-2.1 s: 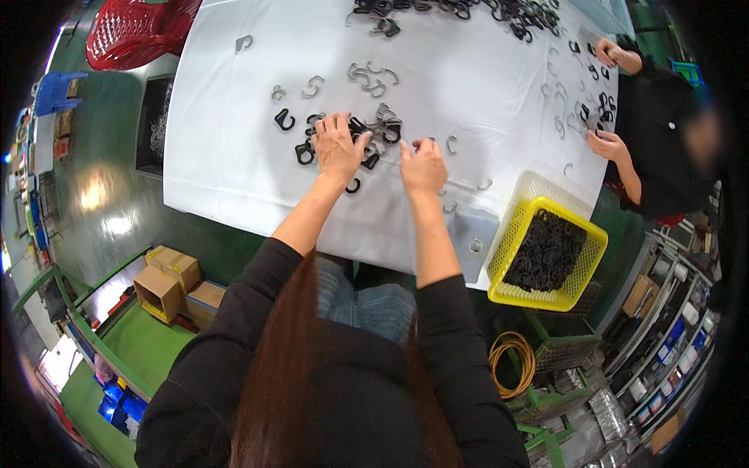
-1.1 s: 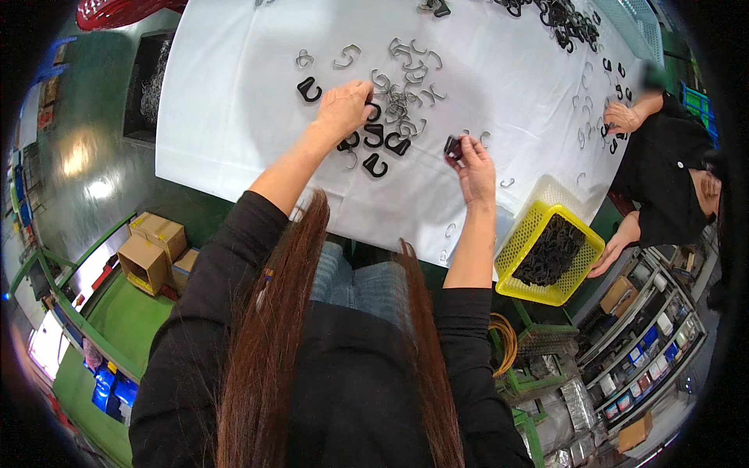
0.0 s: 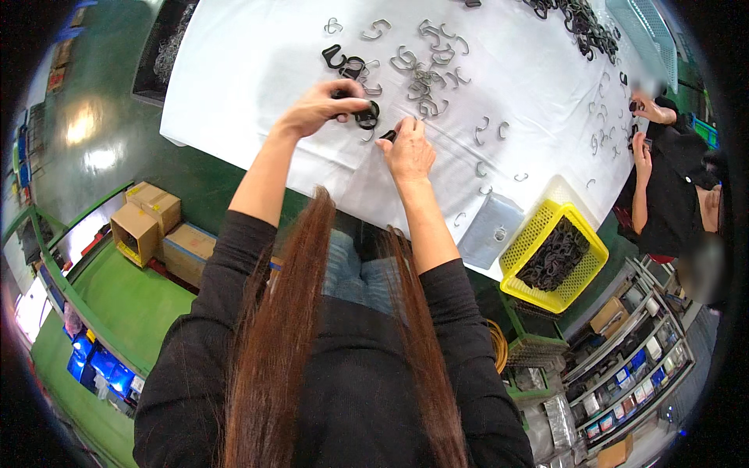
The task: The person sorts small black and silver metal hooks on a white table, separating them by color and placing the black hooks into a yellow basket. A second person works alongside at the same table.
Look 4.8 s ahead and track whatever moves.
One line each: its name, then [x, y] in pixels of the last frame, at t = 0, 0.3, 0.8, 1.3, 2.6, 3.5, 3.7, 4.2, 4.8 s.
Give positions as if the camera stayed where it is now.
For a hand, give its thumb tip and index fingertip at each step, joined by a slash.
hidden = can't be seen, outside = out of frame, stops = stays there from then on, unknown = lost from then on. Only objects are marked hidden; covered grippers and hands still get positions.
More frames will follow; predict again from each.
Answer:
black hook: [332, 56] [332, 56] [332, 56] [332, 56] [332, 50] [345, 83] [345, 83] [345, 82] [338, 93]
black hook: [389, 137] [400, 154] hidden hidden hidden hidden hidden hidden hidden
black hook: hidden hidden [367, 94] [367, 94] [367, 94] [374, 89] [394, 94] [420, 123] hidden
small bunch of black hooks: [342, 95] [314, 91] [334, 101] [303, 86] [291, 75] [308, 99] [323, 100] [344, 83] [335, 92]
left hand: [364, 104]/[360, 104] [337, 89]/[327, 90] [327, 87]/[330, 93] [296, 59]/[299, 70] [289, 77]/[277, 79] [320, 72]/[319, 80] [332, 79]/[326, 79] [348, 99]/[342, 85] [336, 103]/[326, 95]
right hand: [384, 140]/[403, 135] [392, 144]/[401, 144] [369, 72]/[377, 63] [360, 68]/[367, 58] [336, 58]/[345, 43] [383, 97]/[383, 95] [388, 105]/[397, 98] [430, 131]/[443, 117] [551, 228]/[556, 236]

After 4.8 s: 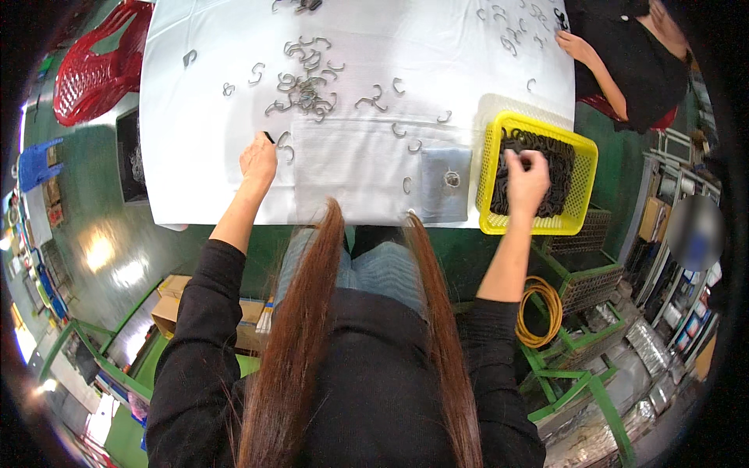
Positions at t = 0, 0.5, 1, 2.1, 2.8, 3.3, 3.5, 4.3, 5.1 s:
small bunch of black hooks: [268, 138] [419, 136] hidden hidden hidden hidden hidden hidden hidden
pile of silver hooks: [304, 89] [304, 89] [304, 89] [304, 89] [207, 121] [213, 117] [184, 119] hidden hidden
large bunch of black and silver hooks: hidden hidden hidden hidden hidden hidden hidden outside [287, 5]
left hand: [273, 146]/[263, 144] [435, 136]/[419, 131] [426, 81]/[429, 60] [320, 106]/[315, 80] [264, 137]/[252, 114] [281, 106]/[278, 83] [219, 100]/[213, 82] [160, 66]/[156, 50] outside
right hand: [509, 153]/[520, 158] [396, 193]/[408, 180] [381, 129]/[393, 111] [456, 168]/[467, 160] [462, 166]/[471, 156] [467, 167]/[478, 155] [464, 170]/[475, 158] [371, 45]/[384, 31] outside

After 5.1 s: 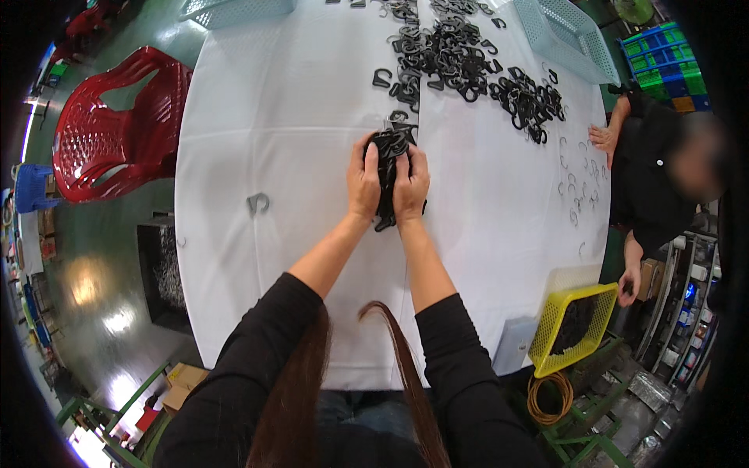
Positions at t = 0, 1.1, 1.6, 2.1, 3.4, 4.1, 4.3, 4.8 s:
large bunch of black and silver hooks: [390, 158] [401, 280] stops
black hook: hidden [419, 233] [419, 233] [419, 233] [440, 239] [495, 275] [555, 297] hidden
small bunch of black hooks: hidden hidden [475, 281] [495, 288] [490, 290] [547, 352] [549, 352] [586, 331]
left hand: [371, 148]/[375, 134] [385, 288]/[383, 285] [370, 309]/[367, 302] [388, 278]/[393, 284] [439, 243]/[432, 227] [500, 271]/[486, 270] [561, 298]/[548, 293] [542, 264]/[536, 244]
right hand: [400, 153]/[406, 145] [409, 283]/[422, 254] [470, 295]/[476, 266] [507, 295]/[504, 286] [487, 288]/[492, 284] [551, 344]/[551, 341] [554, 346]/[553, 339] [583, 325]/[595, 323]

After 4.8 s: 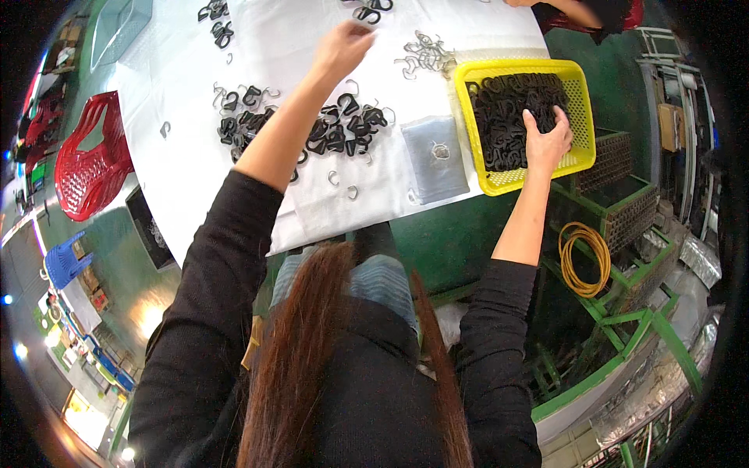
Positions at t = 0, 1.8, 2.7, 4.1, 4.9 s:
small bunch of black hooks: hidden [406, 129] [314, 120] [363, 87] [342, 132]
left hand: [377, 40]/[371, 31] [364, 140]/[356, 126] [254, 128]/[263, 130] [345, 154]/[335, 136] [287, 127]/[295, 127]
right hand: [531, 111]/[553, 107] [408, 107]/[409, 108] [309, 129]/[321, 117] [362, 95]/[377, 84] [342, 141]/[346, 119]

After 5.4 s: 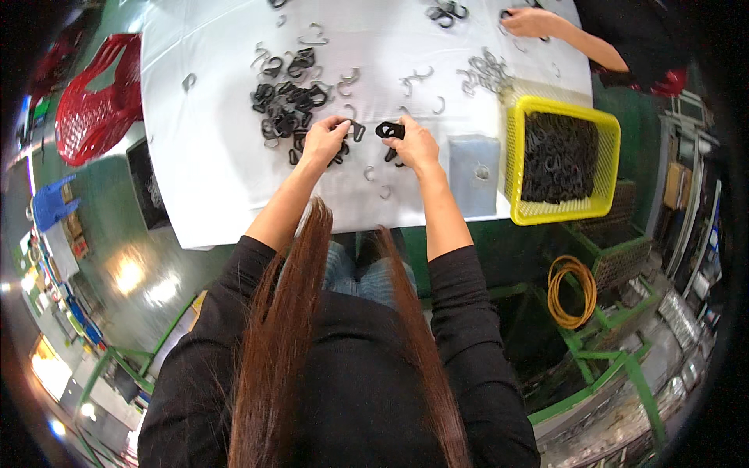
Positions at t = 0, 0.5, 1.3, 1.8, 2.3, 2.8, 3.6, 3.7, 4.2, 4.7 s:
small bunch of black hooks: [390, 131] [591, 147] hidden hidden hidden hidden hidden hidden hidden hidden
small bunch of black hooks: hidden hidden [434, 127] [399, 125] [370, 125] [383, 156] [357, 123] [359, 95] [328, 77] [454, 116]
black hook: hidden hidden [347, 150] [347, 150] [347, 150] [347, 150] [351, 122] hidden hidden hidden
small bunch of black hooks: hidden hidden hidden hidden [268, 178] [305, 152] [271, 89] [265, 100] [246, 109] [259, 114]
left hand: [346, 123]/[346, 123] [530, 68]/[512, 43] [347, 150]/[344, 129] [351, 125]/[326, 111] [264, 155]/[273, 155] [314, 153]/[297, 150] [281, 88]/[279, 91] [278, 97]/[276, 103] [258, 89]/[258, 97] [275, 94]/[277, 102]
right hand: [388, 141]/[400, 129] [576, 137]/[595, 135] [439, 124]/[435, 117] [382, 126]/[401, 129] [361, 132]/[378, 129] [364, 138]/[374, 141] [356, 115]/[359, 115] [347, 78]/[349, 82] [311, 71]/[324, 77] [442, 111]/[451, 110]

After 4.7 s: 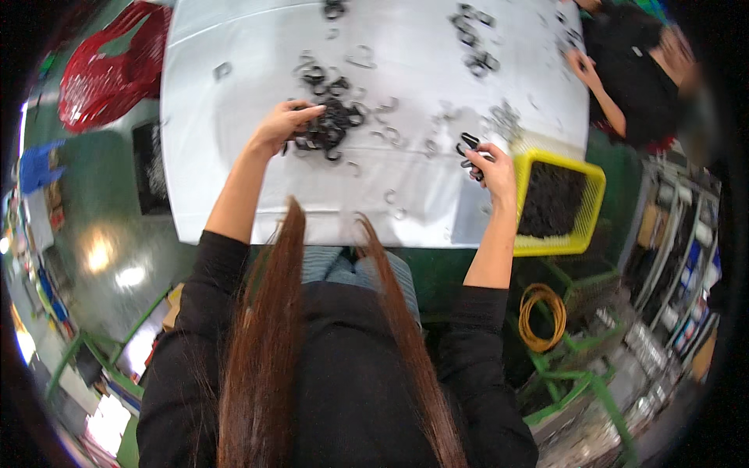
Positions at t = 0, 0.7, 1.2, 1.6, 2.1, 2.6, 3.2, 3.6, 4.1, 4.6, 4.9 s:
small bunch of black hooks: [302, 123] [382, 160] [413, 173] [410, 163] [547, 202] hidden hidden hidden hidden hidden hidden
left hand: [322, 107]/[320, 115] [391, 156]/[382, 160] [435, 172]/[430, 171] [427, 149]/[424, 150] [548, 189]/[540, 193] [523, 175]/[515, 169] [323, 88]/[315, 74] [290, 75]/[293, 72] [306, 120]/[290, 112] [321, 126]/[306, 112] [298, 116]/[290, 108]
right hand: [466, 153]/[471, 152] [535, 173]/[539, 169] [434, 196]/[432, 154] [423, 173]/[446, 158] [545, 213]/[550, 212] [542, 216]/[543, 215] [428, 126]/[434, 118] [345, 88]/[356, 81] [300, 74]/[320, 70] [413, 105]/[411, 104] [348, 120]/[361, 109]

